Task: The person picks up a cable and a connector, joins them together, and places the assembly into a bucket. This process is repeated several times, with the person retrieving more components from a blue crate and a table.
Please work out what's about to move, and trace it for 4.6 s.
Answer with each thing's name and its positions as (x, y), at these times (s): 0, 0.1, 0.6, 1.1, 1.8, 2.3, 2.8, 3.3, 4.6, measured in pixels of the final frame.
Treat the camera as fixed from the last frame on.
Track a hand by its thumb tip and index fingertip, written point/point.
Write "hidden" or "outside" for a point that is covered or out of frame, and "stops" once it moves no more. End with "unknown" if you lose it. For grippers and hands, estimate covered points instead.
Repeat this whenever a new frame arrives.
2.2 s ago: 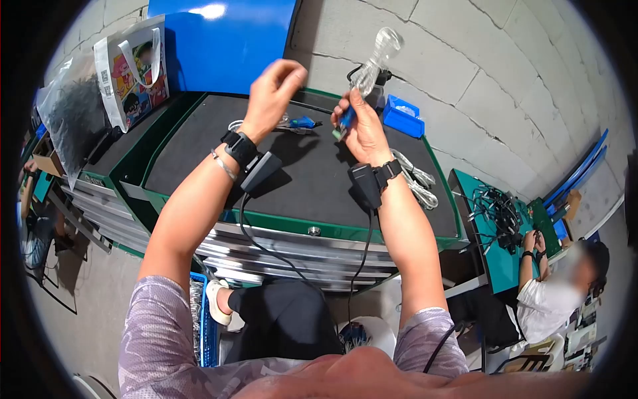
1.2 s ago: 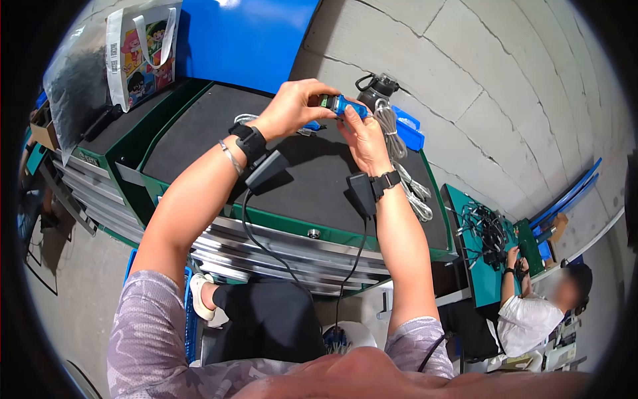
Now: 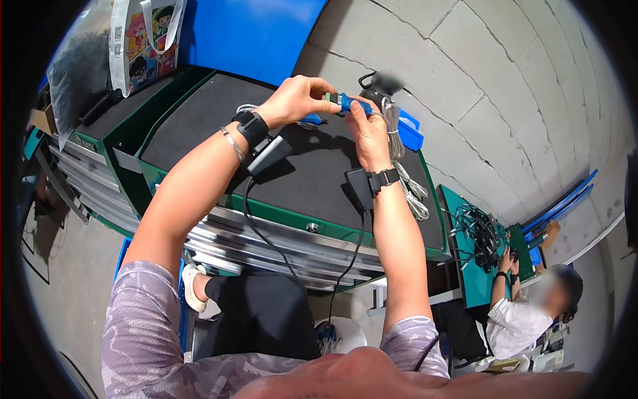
coiled silver cable with blue plug: (389, 119) (390, 118) (391, 117) (382, 104) (390, 111) (392, 113) (392, 118) (389, 129) (382, 129)
small green terminal connector: (332, 99) (333, 97) (324, 76) (342, 90) (337, 92) (335, 97) (334, 99) (337, 105) (329, 113)
left hand: (337, 108)/(331, 95) (338, 109)/(330, 94) (331, 81)/(326, 73) (343, 100)/(350, 87) (342, 107)/(343, 85) (340, 112)/(341, 89) (336, 113)/(338, 91) (336, 114)/(337, 99) (334, 99)/(326, 125)
right hand: (354, 103)/(351, 99) (355, 102)/(352, 98) (374, 100)/(362, 98) (381, 103)/(366, 96) (368, 104)/(365, 96) (359, 104)/(360, 96) (354, 104)/(356, 97) (363, 102)/(351, 108) (361, 104)/(342, 122)

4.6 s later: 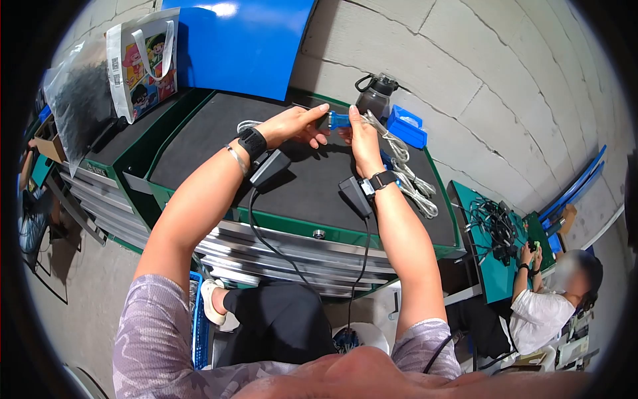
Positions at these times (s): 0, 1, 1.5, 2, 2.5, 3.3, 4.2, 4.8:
coiled silver cable with blue plug: (379, 130) (372, 117) (363, 120) (364, 116) (366, 119) (360, 114) (431, 154) (411, 184)
small green terminal connector: (325, 121) (319, 129) (317, 120) (313, 126) (309, 127) (304, 111) (384, 133) hidden
coiled silver cable with blue plug: (249, 127) (249, 127) (249, 127) (249, 127) (249, 127) (249, 127) (249, 127) (285, 129)
left hand: (327, 106)/(324, 133) (327, 139)/(326, 129) (318, 134)/(323, 110) (320, 139)/(321, 117) (320, 138)/(314, 128) (312, 125)/(306, 105) (307, 101)/(301, 91) (277, 134)/(278, 121)
right hand: (355, 107)/(340, 128) (373, 106)/(358, 109) (373, 106)/(353, 117) (354, 114)/(348, 115) (361, 108)/(350, 111) (353, 113)/(356, 107) (435, 150)/(417, 156) (395, 149)/(384, 165)

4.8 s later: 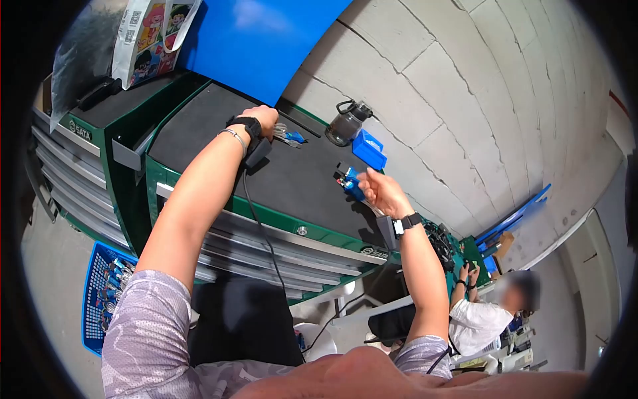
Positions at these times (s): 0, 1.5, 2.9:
coiled silver cable with blue plug: (279, 134) (365, 149) (365, 143)
small dark connector: (305, 142) (317, 126) (316, 118)
left hand: (269, 137)/(271, 125) (323, 139)/(326, 119) (325, 132)/(325, 115)
right hand: (370, 168)/(359, 179) (350, 127)/(338, 124) (350, 130)/(339, 124)

